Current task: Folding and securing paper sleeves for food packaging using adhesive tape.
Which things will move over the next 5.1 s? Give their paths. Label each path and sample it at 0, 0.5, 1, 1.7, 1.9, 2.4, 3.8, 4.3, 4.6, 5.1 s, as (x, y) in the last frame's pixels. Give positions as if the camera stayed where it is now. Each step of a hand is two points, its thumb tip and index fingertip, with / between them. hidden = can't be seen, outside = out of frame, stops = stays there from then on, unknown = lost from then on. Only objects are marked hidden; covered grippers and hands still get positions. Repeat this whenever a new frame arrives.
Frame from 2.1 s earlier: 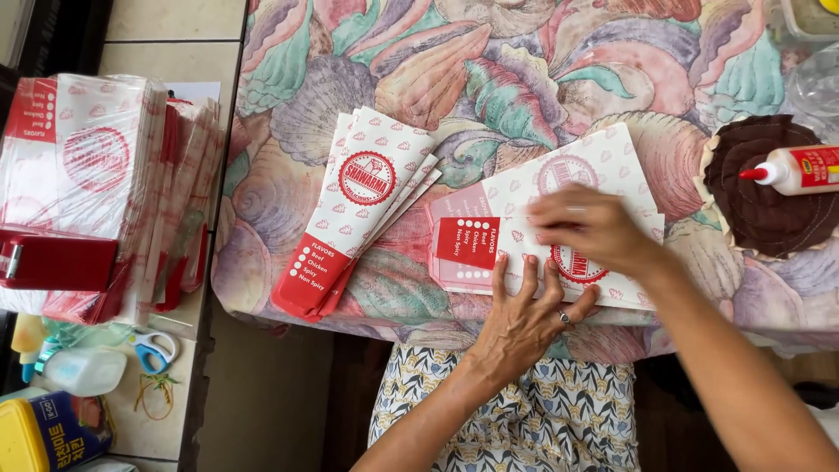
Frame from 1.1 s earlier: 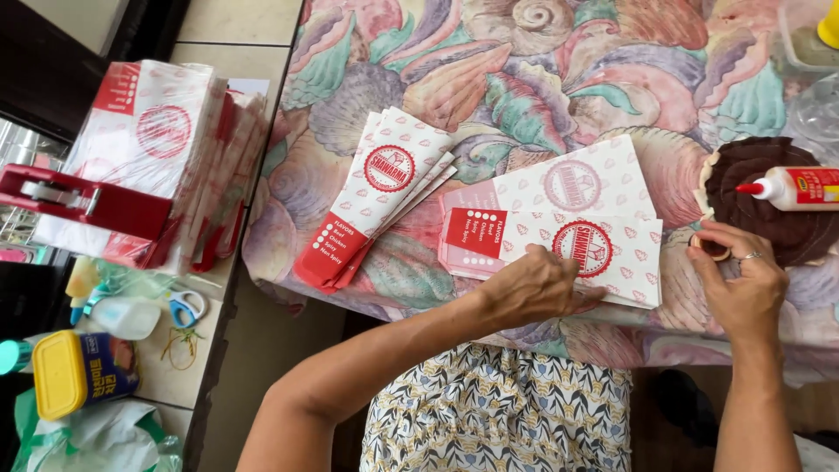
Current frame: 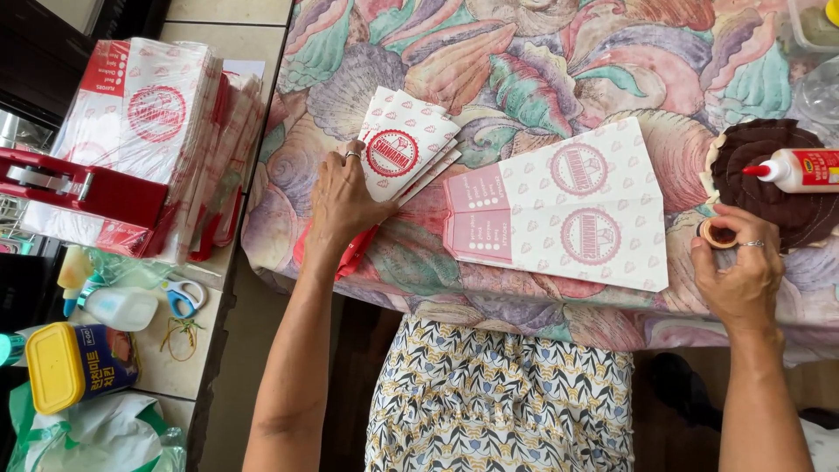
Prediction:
left hand: (398, 205)/(360, 148) (418, 190)/(387, 106) (443, 184)/(378, 96) (447, 164)/(367, 94) (469, 211)/(436, 141) (464, 265)/(462, 201) (478, 264)/(463, 236) stops
right hand: (700, 238)/(717, 226) (695, 239)/(713, 217) (693, 240)/(710, 218) (696, 233)/(722, 210) (654, 280)/(691, 238) (641, 297)/(660, 247) (629, 286)/(647, 245) (555, 272)/(556, 270) (553, 272)/(555, 267) (555, 266)/(556, 262)

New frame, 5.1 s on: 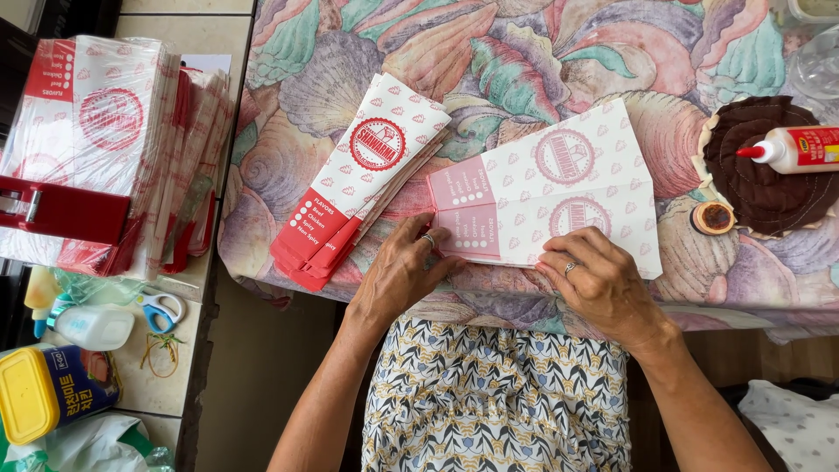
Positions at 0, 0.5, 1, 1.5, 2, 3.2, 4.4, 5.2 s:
left hand: (462, 258)/(451, 235) (463, 258)/(450, 236) (460, 256)/(447, 236) (460, 251)/(447, 237) (463, 254)/(452, 235) (457, 245)/(445, 247) (455, 241)/(435, 236) (494, 299)/(504, 254)
right hand: (543, 262)/(543, 258) (543, 259)/(543, 259) (541, 258)/(544, 259) (539, 263)/(542, 259) (536, 252)/(540, 254) (505, 254)/(508, 256) (508, 246)/(511, 250) (541, 254)/(545, 257)

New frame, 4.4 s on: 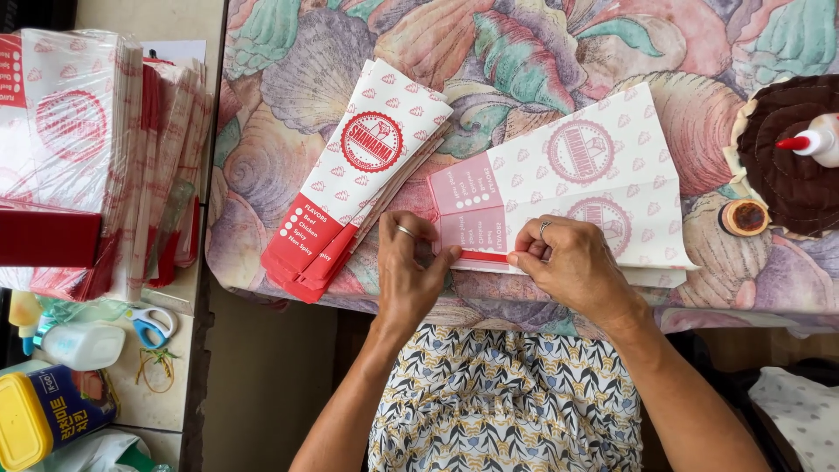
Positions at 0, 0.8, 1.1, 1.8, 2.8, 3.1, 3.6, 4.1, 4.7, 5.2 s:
small round tan cap with dark center: (745, 218) (745, 218) (745, 218) (745, 218) (745, 218) (745, 218) (745, 218) (749, 218) (566, 276) (557, 275)
left hand: (458, 248)/(437, 243) (501, 309)/(513, 262) (508, 321)/(515, 260) (500, 333)/(539, 261) (494, 322)/(541, 261) (496, 318)/(541, 259) (502, 311)/(544, 256) (501, 311)/(547, 259) (493, 310)/(535, 259) (494, 307)/(535, 258)
right hand: (517, 252)/(520, 257) (553, 260)/(557, 264) (553, 262)/(556, 259) (588, 265)/(593, 267) (613, 267)/(619, 268) (611, 268)/(623, 262) (630, 274)/(662, 260) (752, 251)/(737, 239) (554, 285)/(556, 265) (543, 284)/(549, 262)

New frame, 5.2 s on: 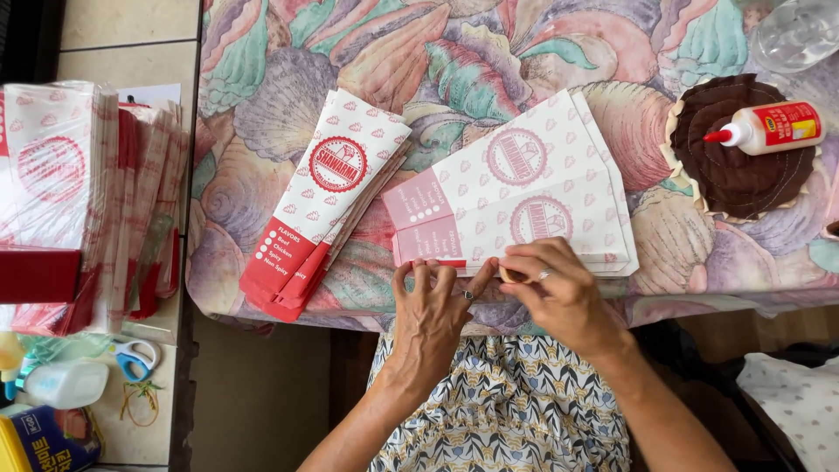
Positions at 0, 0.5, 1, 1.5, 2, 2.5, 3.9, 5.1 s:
small round tan cap with dark center: (515, 273) (534, 268) (566, 268) (486, 260) (457, 259) (438, 256) (365, 247) (365, 247)
left hand: (461, 310)/(490, 259) (447, 306)/(491, 259) (477, 311)/(505, 265) (478, 298)/(450, 253) (479, 302)/(456, 251) (460, 268)/(449, 258) (463, 294)/(475, 284) (502, 279)/(475, 237)
right hand: (503, 283)/(504, 260) (519, 282)/(523, 254) (550, 280)/(555, 261) (479, 278)/(471, 250) (468, 278)/(472, 245) (503, 276)/(503, 265) (503, 264)/(509, 263) (497, 125)/(492, 113)

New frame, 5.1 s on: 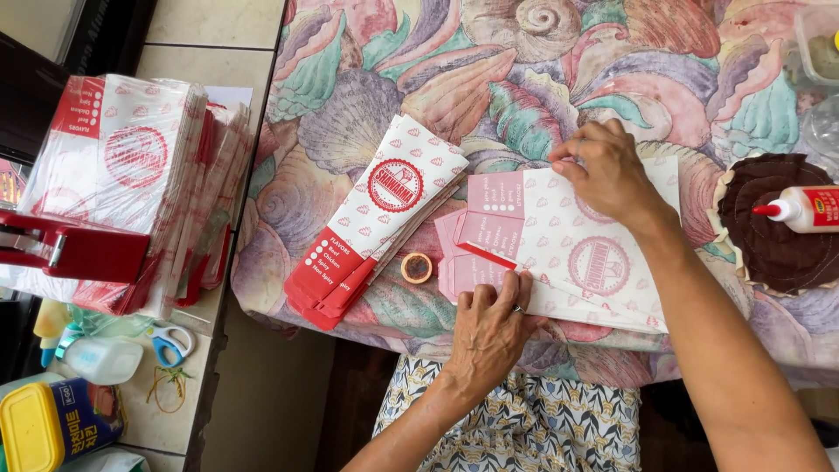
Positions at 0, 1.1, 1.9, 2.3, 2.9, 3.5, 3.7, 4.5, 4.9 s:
red and white paper sleeve: (572, 236) (578, 259) (574, 266) stops
left hand: (547, 318)/(525, 274) (512, 290)/(513, 268) (492, 261)/(501, 261) (487, 256)/(508, 259) (488, 278)/(487, 283) (496, 281)/(508, 276) (493, 285)/(494, 292) (564, 343)/(563, 283) (542, 348)/(557, 285)
right hand: (555, 168)/(552, 156) (539, 270)/(536, 271) (629, 316)/(631, 306) (637, 308)/(632, 311) (639, 308)/(635, 307) (677, 319)/(635, 306) (675, 318)/(632, 308) (595, 344)/(605, 303) (442, 286)/(448, 269)

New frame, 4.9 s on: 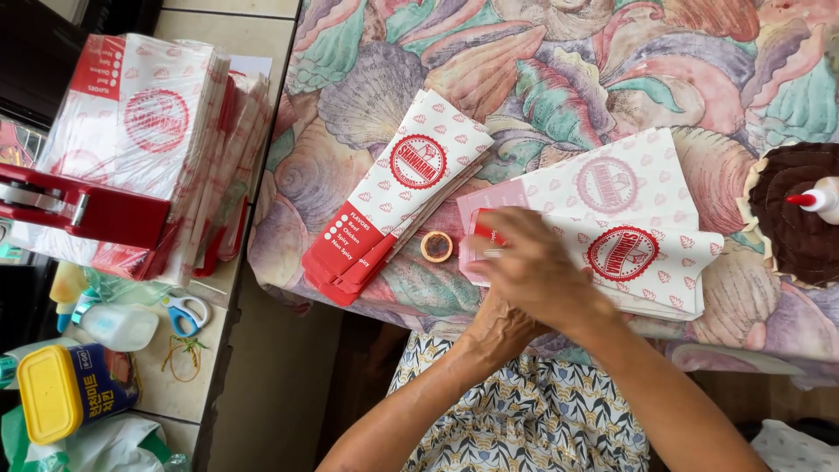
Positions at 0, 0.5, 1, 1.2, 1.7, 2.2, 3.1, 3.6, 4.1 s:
small round tan cap with dark center: (437, 246) hidden hidden hidden hidden hidden hidden (732, 258) (767, 311)
left hand: (556, 332)/(575, 268) (545, 321)/(567, 288) (535, 306)/(578, 285) (542, 320)/(572, 288) (555, 311)/(584, 270) (561, 314)/(586, 269) (580, 336)/(589, 271) (537, 281)/(590, 270) (559, 267)/(553, 282)
right hand: (460, 265)/(467, 248) (533, 249)/(520, 236) (475, 227)/(469, 215) (502, 227)/(495, 220) (574, 238)/(568, 224) (698, 233)/(703, 219) (588, 250)/(591, 234) (711, 251)/(726, 239) (751, 311)/(776, 293)

